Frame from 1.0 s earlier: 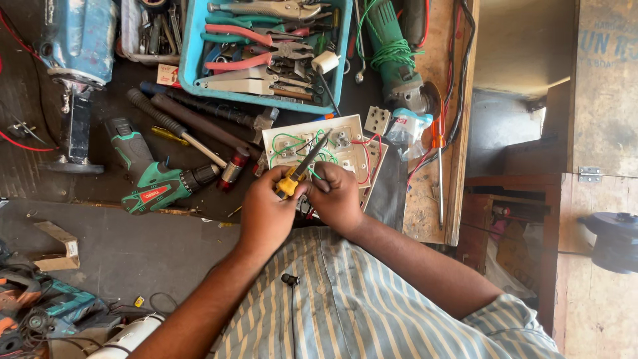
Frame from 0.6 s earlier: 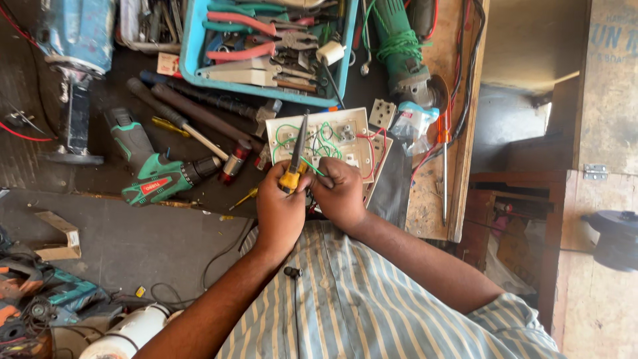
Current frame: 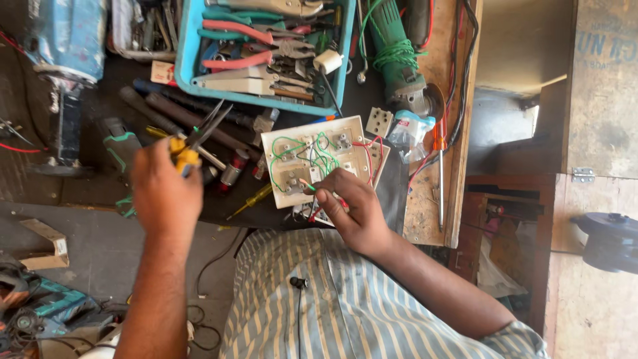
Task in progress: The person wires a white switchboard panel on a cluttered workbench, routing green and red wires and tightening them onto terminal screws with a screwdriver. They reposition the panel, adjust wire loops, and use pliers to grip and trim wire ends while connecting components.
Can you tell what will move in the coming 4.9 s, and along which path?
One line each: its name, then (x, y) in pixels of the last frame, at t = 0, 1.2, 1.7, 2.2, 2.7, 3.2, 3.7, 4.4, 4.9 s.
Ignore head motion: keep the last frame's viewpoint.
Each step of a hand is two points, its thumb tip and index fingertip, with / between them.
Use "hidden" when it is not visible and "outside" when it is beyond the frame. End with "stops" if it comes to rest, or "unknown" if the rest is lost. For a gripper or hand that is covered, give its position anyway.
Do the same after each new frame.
yellow-handled long-nose pliers: (192, 146) (178, 145) stops
green wire: (310, 186) (317, 186) (327, 183) (333, 185) (335, 188) (333, 185) stops
left hand: (199, 163)/(171, 140) (258, 218)/(260, 195) (277, 231)/(282, 224) (284, 233)/(281, 226) (285, 234)/(288, 219) (281, 220)/(286, 229) (294, 222)/(293, 212) (302, 230)/(298, 214) (300, 232)/(298, 219)
right hand: (319, 195)/(315, 193) (280, 224)/(278, 211) (289, 226)/(285, 213) (311, 236)/(302, 221) (313, 237)/(306, 223) (314, 232)/(310, 220) (313, 226)/(311, 216) (312, 231)/(308, 221) (311, 232)/(307, 222)

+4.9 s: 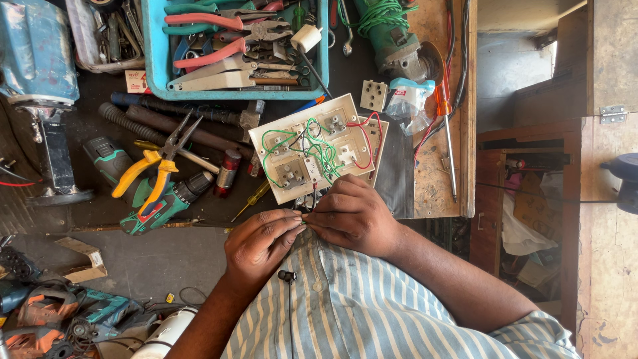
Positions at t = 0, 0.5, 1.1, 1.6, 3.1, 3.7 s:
green wire: (328, 174) (330, 173) (329, 174) (326, 170) (339, 181) (336, 180)
thin yellow screwdriver: (252, 199) (252, 199) (252, 199) hidden (256, 200) (283, 189)
left hand: (302, 229)/(297, 217) (300, 229)/(295, 220) (296, 216)/(293, 211) (287, 198)/(282, 185) (256, 207)/(246, 198) (279, 192)/(276, 176)
right hand: (313, 227)/(306, 219) (313, 229)/(306, 219) (314, 224)/(311, 215) (326, 200)/(313, 191) (355, 193)/(341, 176) (337, 204)/(340, 196)

